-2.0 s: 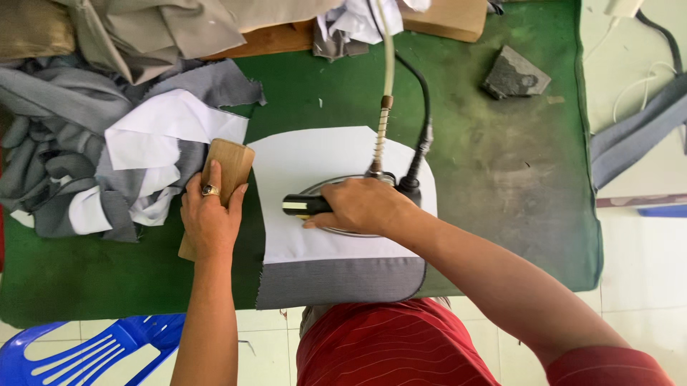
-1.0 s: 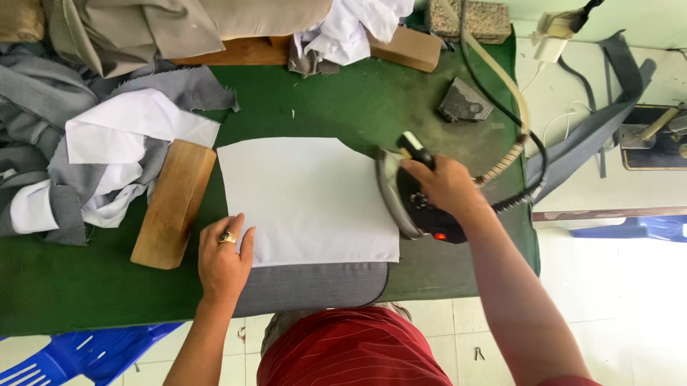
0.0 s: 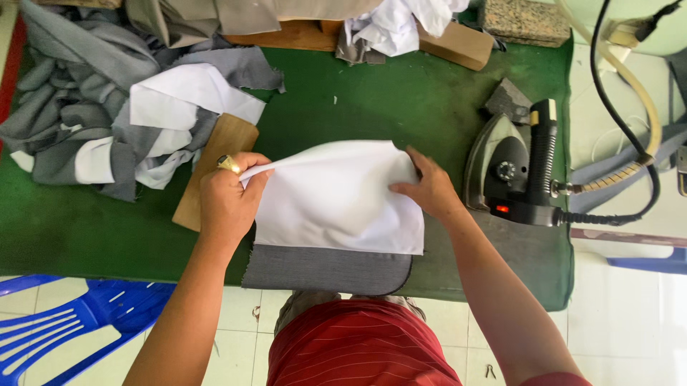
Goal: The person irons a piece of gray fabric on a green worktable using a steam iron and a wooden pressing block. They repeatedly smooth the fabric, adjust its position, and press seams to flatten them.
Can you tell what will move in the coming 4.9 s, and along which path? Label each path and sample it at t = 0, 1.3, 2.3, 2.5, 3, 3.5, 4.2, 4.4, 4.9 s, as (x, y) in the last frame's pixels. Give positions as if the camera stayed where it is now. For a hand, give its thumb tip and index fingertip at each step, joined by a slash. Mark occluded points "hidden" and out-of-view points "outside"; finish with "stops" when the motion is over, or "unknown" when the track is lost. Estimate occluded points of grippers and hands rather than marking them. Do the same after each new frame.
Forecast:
steam iron: (511, 174) (511, 174) (417, 179) (348, 185) (359, 169) (408, 168) (378, 183) (390, 177) (411, 178)
gray and white fabric piece: (337, 220) (350, 225) (348, 214) (341, 215) (345, 213) stops
left hand: (266, 170)/(268, 168) (269, 284)/(273, 279) (302, 188)/(278, 159) (275, 189)/(258, 165) (300, 189)/(273, 161) (301, 190)/(278, 164) stops
right hand: (393, 188)/(409, 148) (442, 277)/(426, 268) (386, 163)/(412, 159) (293, 191)/(322, 179) (315, 153)/(347, 147) (370, 151)/(401, 149) (339, 173)/(371, 168) (353, 194)/(376, 172) (396, 194)/(403, 185)

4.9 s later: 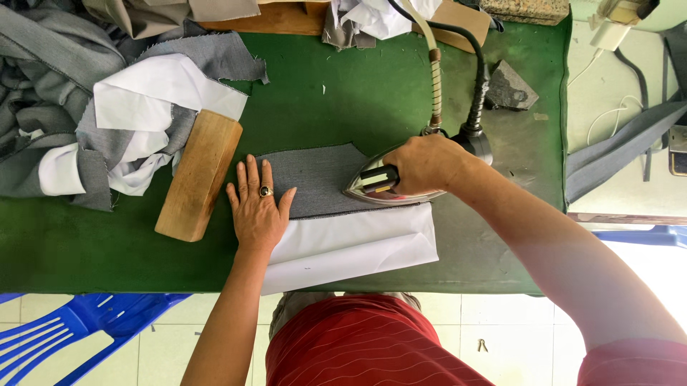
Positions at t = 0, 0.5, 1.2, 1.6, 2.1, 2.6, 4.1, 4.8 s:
steam iron: (408, 174) (498, 145) (519, 142) stops
gray and white fabric piece: (343, 216) (344, 215) (339, 213) (339, 214) (338, 213) (335, 199) (341, 194) (341, 206)
left hand: (294, 191)/(266, 162) (278, 219)/(272, 206) (306, 271)/(303, 271) (233, 279)/(231, 278) (258, 272)/(253, 269) (263, 184)/(255, 161) (268, 169)/(266, 162) (269, 244)/(268, 245)
right hand: (394, 193)/(400, 182) (490, 113)/(511, 124) (390, 247)/(390, 236) (390, 252)/(390, 240) (389, 243)/(399, 244) (404, 199)/(410, 204) (393, 185)/(400, 170) (414, 225)/(401, 220)

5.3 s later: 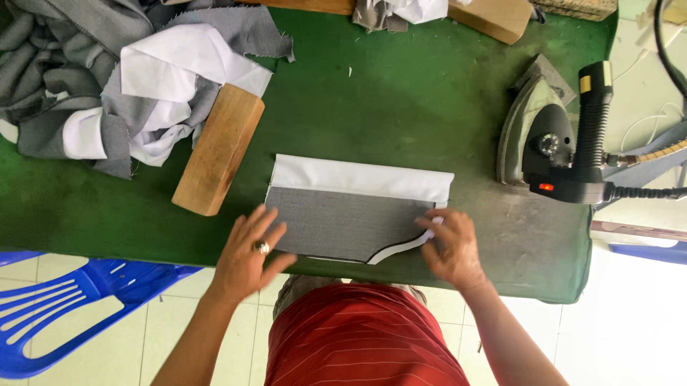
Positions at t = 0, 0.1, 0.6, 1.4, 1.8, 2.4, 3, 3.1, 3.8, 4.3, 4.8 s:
gray and white fabric piece: (356, 209) (359, 207) (353, 208) (352, 202) (351, 201) (345, 197) (346, 201) (351, 199) (355, 203) stops
left hand: (296, 257)/(286, 227) (285, 212)/(282, 196) (297, 164)/(293, 159) (288, 157)/(285, 143) (290, 252)/(270, 230) (301, 276)/(278, 239) (286, 249)/(276, 224) (287, 223)/(284, 199) (327, 206)/(317, 168) (328, 203)/(319, 166) (320, 194)/(307, 156)
right hand: (429, 239)/(418, 226) (438, 208)/(437, 196) (424, 176)/(431, 171) (423, 171)/(431, 160) (297, 158)/(298, 148) (290, 149)/(297, 146) (304, 156)/(307, 136) (326, 174)/(326, 156) (363, 250)/(371, 258) (354, 249)/(364, 251) (357, 207)/(389, 170)

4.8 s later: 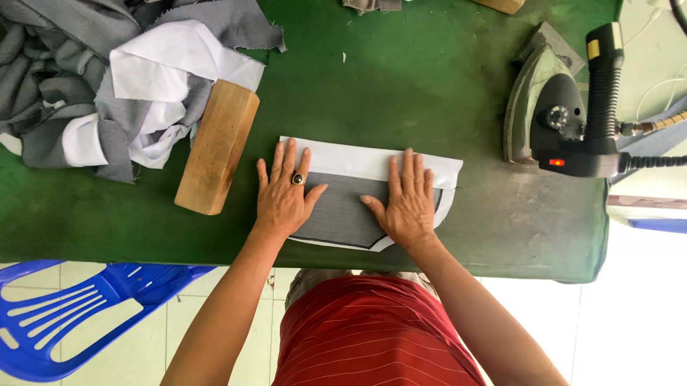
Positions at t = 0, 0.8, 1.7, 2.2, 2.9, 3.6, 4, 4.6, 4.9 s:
steam iron: (558, 117) (558, 117) (558, 117) (558, 117) (558, 117) (519, 142) (374, 182) (349, 167) (341, 164)
gray and white fabric piece: (363, 194) (356, 192) (345, 188) (353, 189) (357, 190) (358, 191) (357, 192) (343, 192) (345, 191)
left hand: (325, 187)/(308, 149) (265, 224)/(264, 213) (290, 255)/(282, 240) (321, 184)/(309, 150) (326, 185)/(313, 164) (286, 180)/(295, 162) (280, 173)/(286, 154) (267, 185)/(258, 155) (310, 212)/(273, 187)
right hand: (363, 198)/(393, 158) (319, 207)/(331, 161) (286, 186)/(282, 174) (333, 180)/(330, 161) (387, 184)/(419, 148) (497, 97)/(519, 138) (319, 198)/(355, 177) (296, 177)/(327, 152) (287, 173)/(317, 149)

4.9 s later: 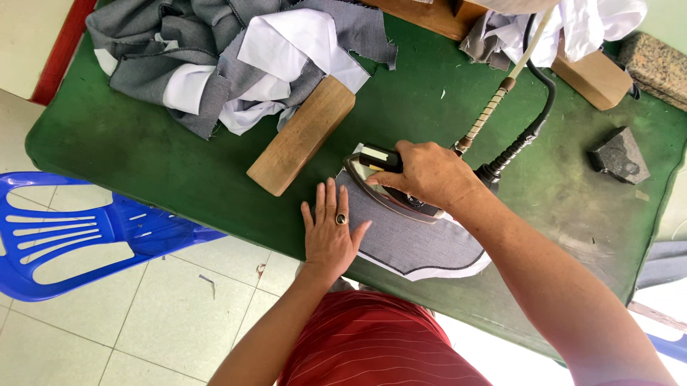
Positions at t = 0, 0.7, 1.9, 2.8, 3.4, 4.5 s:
steam iron: (406, 187) (398, 175) (411, 195) (407, 181) (396, 180) (381, 176)
left hand: (368, 221)/(344, 187) (365, 224)/(341, 189) (365, 222)/(341, 189) (343, 182)/(348, 172) (340, 181)/(344, 173) (362, 227)/(338, 190)
right hand: (374, 181)/(404, 168) (363, 156)/(394, 148) (374, 182)/(407, 173) (371, 162)/(405, 157) (355, 166)/(389, 158) (338, 165)/(373, 156)

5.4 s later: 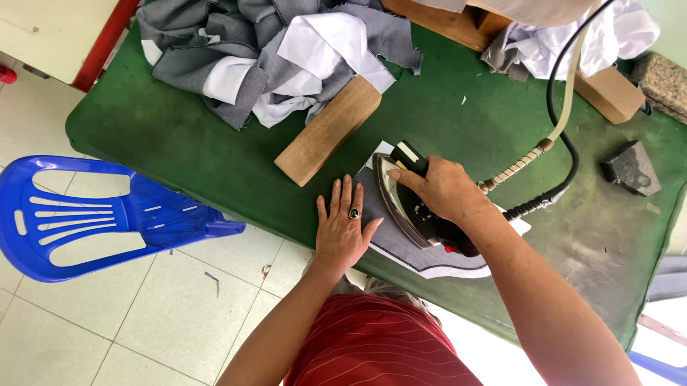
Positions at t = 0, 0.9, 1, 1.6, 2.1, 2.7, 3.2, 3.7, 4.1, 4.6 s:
steam iron: (427, 206) (423, 195) (425, 197) (420, 192) (431, 194) (461, 207) (444, 168) (426, 152) (436, 157) (435, 159)
wooden pressing block: (327, 131) (327, 131) (327, 131) (319, 153) (356, 170) (359, 174) (328, 183) (320, 181) stops
left hand: (381, 221)/(360, 185) (349, 180)/(347, 163) (342, 154)/(338, 136) (334, 168)/(316, 131) (373, 181)/(355, 140) (375, 189)/(368, 153) (342, 198)/(330, 161) (334, 196)/(320, 161) stops
right hand: (390, 173)/(422, 185) (387, 174)/(419, 179) (391, 178)/(423, 183) (384, 174)/(415, 177) (395, 173)/(427, 177) (429, 183)/(454, 189) (418, 165)/(430, 152) (403, 148)/(409, 138) (415, 156)/(422, 146) (409, 161)/(413, 148)

